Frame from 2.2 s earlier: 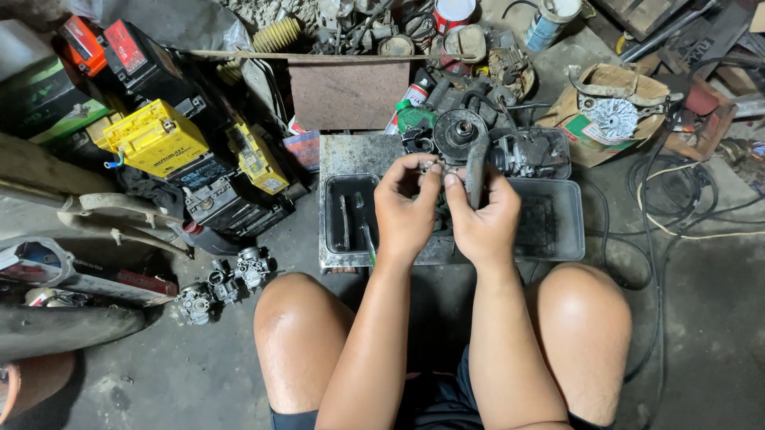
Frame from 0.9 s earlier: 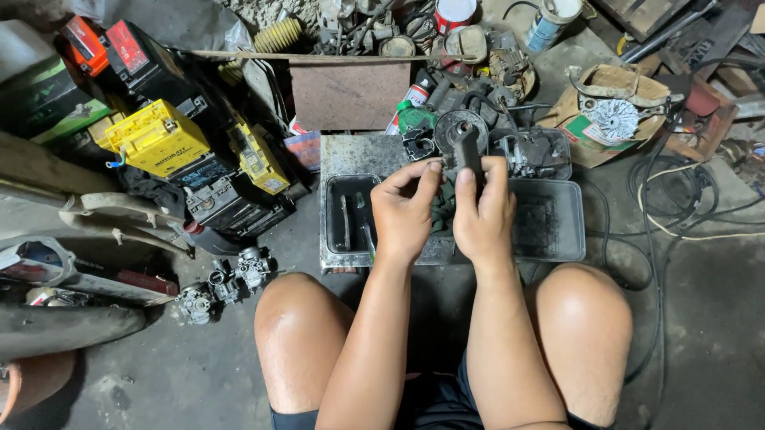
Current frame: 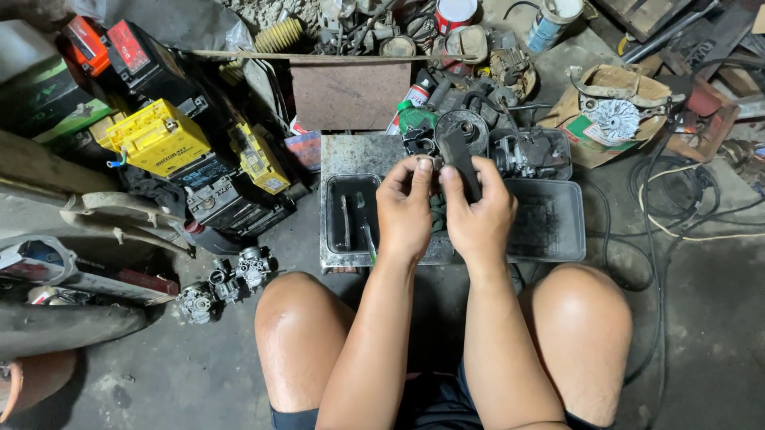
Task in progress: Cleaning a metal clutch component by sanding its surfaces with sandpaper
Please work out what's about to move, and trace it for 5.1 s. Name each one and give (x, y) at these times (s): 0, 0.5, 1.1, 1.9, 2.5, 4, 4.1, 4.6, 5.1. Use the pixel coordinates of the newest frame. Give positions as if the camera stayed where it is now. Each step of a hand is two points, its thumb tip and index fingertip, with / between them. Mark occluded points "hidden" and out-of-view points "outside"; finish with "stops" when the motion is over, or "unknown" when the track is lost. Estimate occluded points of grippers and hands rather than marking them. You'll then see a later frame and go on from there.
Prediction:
dark-handled wire brush: (459, 164) (453, 166) (489, 166) (463, 165) (495, 153) (464, 194) (464, 194) hidden hidden
small metal clip: (426, 160) (422, 161) (445, 170) (440, 169) (439, 167) (438, 175) (441, 174) (453, 168) (455, 171)
left hand: (426, 160)/(436, 160) (419, 160)/(430, 164) (438, 168)/(448, 169) (444, 171)/(448, 163) (436, 168)/(443, 160) (439, 182)/(435, 167) (440, 185)/(432, 162) (456, 179)/(446, 151) (449, 170)/(445, 160)
right hand: (450, 167)/(456, 166) (443, 171)/(451, 168) (458, 169)/(462, 168) (469, 167)/(468, 152) (494, 161)/(497, 155) (451, 213)/(467, 202) (449, 209)/(465, 198) (463, 172)/(458, 168) (469, 172)/(463, 173)

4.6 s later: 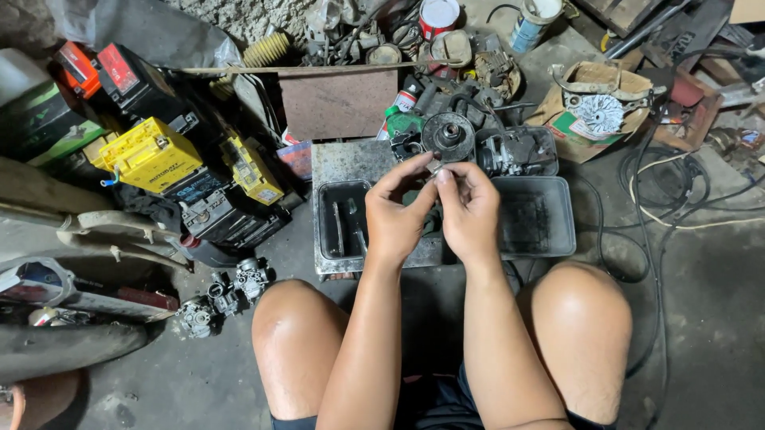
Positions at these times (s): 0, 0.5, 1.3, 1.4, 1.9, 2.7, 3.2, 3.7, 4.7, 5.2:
small metal clip: (435, 168) (438, 171) (458, 186) (462, 186) (459, 182) (461, 189) (449, 178) (478, 176) (525, 212) (517, 214)
left hand: (438, 179)/(427, 153) (431, 171)/(426, 161) (444, 184)/(447, 178) (448, 184)/(450, 177) (455, 184)/(450, 177) (454, 194)/(448, 192) (443, 180)/(439, 178) (438, 176)/(438, 174) stops
right hand: (446, 172)/(441, 168) (451, 172)/(445, 173) (476, 176)/(466, 182) (478, 175)/(470, 181) (470, 178)/(471, 174) (465, 185)/(468, 189) (457, 180)/(457, 176) (479, 176)/(476, 168) (528, 211)/(532, 206) (548, 160)/(557, 161)

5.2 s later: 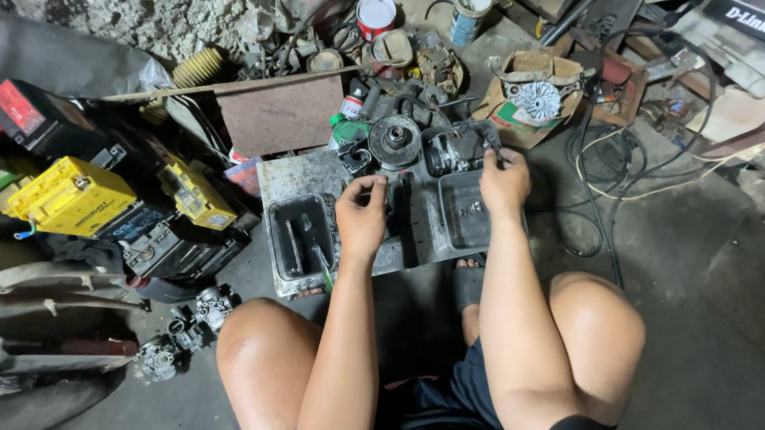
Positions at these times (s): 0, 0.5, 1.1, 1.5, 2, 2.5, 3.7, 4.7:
dark-handled wire brush: (405, 225) (405, 225) (405, 225) (405, 225) (405, 225) hidden (401, 196) (339, 186)
pair of grey brake pads: (470, 145) (476, 140) (474, 141) (473, 143) (410, 154) (317, 197) (269, 214) (304, 208)
left hand: (379, 181)/(384, 180) (376, 179)/(380, 178) (370, 181)/(375, 179) (369, 182)/(374, 181) (373, 178)/(375, 178) (308, 169)/(333, 174) (266, 201)/(293, 173) (337, 183)/(328, 184)
right hand: (491, 153)/(502, 153) (468, 144)/(500, 141) (463, 151)/(508, 144) (459, 151)/(483, 145) (409, 160)/(423, 144) (344, 206)/(354, 174) (409, 219)/(419, 211) (372, 196)/(360, 157)

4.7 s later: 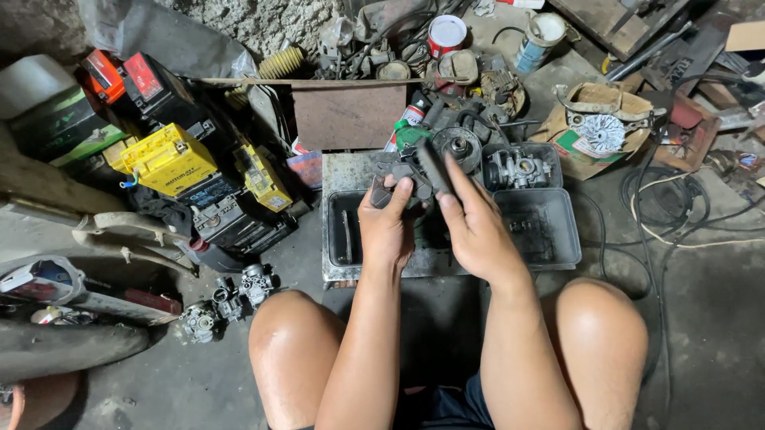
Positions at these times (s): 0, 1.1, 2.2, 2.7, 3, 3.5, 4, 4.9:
dark-handled wire brush: (435, 171) (447, 183) (478, 167) (501, 170) (468, 180) (431, 186) (432, 186) (444, 173)
pair of grey brake pads: (397, 188) (397, 186) (412, 191) (424, 193) (402, 187) (383, 180) (385, 180) (408, 190)
left hand: (413, 176)/(401, 176) (418, 174)/(413, 178) (440, 184)/(437, 185) (445, 197)/(432, 174) (422, 182)/(413, 183) (399, 172)/(392, 174) (409, 164)/(400, 171) (429, 179)/(427, 192)
right hand: (452, 189)/(445, 152) (453, 204)/(447, 166) (461, 184)/(479, 155) (465, 187)/(471, 182) (450, 200)/(453, 195) (444, 208)/(434, 171) (442, 210)/(433, 169) (453, 200)/(449, 159)

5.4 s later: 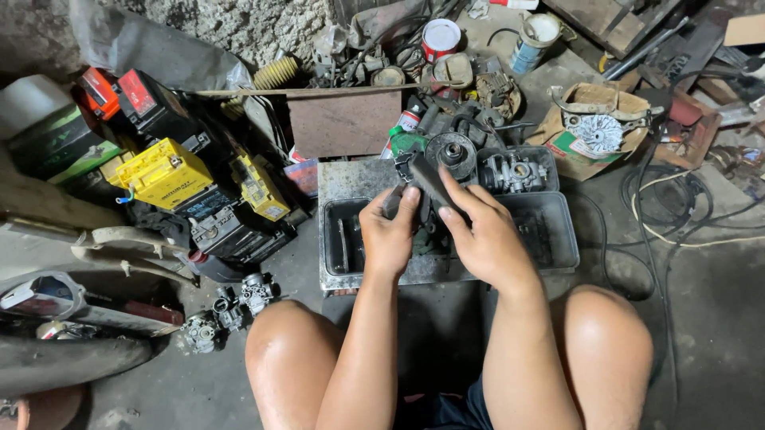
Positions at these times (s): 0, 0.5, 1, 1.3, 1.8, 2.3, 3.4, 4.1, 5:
dark-handled wire brush: (433, 183) (424, 195) (417, 187) (420, 194) (423, 191) (422, 189) (429, 196) (430, 198) (439, 190)
pair of grey brake pads: (397, 198) (380, 188) (385, 191) (379, 187) (387, 192) (389, 194) (389, 192) (386, 189) (395, 194)
left hand: (418, 187)/(418, 200) (392, 183)/(393, 191) (398, 184)/(396, 194) (387, 182)/(389, 193) (397, 184)/(399, 194) (400, 186)/(398, 193) (402, 182)/(402, 192) (399, 181)/(397, 189) (415, 184)/(412, 191)
right hand: (447, 210)/(438, 169) (435, 220)/(427, 185) (421, 215)/(420, 171) (424, 220)/(420, 180) (431, 216)/(427, 176) (429, 213)/(425, 174) (432, 222)/(430, 178) (437, 226)/(430, 183) (443, 214)/(440, 173)

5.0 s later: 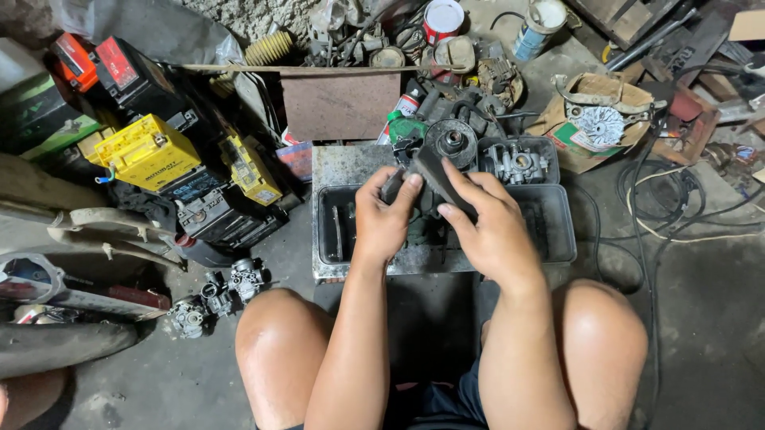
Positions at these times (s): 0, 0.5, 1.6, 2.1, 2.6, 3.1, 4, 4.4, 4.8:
dark-handled wire brush: (442, 182) (427, 184) (427, 188) (428, 186) (428, 182) (427, 180) (433, 168) (427, 188) (431, 182)
pair of grey brake pads: (396, 184) (383, 179) (381, 175) (384, 175) (387, 179) (386, 178) (397, 179) (381, 175) (387, 181)
left hand: (417, 174)/(413, 181) (397, 171)/(397, 180) (394, 169)/(393, 177) (396, 170)/(395, 179) (401, 170)/(400, 179) (400, 171)/(399, 178) (403, 172)/(405, 178) (385, 168)/(386, 176) (399, 170)/(400, 179)
right hand: (445, 207)/(444, 163) (428, 211)/(428, 167) (431, 214)/(429, 172) (432, 212)/(429, 169) (431, 209)/(430, 163) (429, 210)/(428, 164) (443, 198)/(442, 160) (433, 213)/(426, 173) (437, 211)/(433, 172)

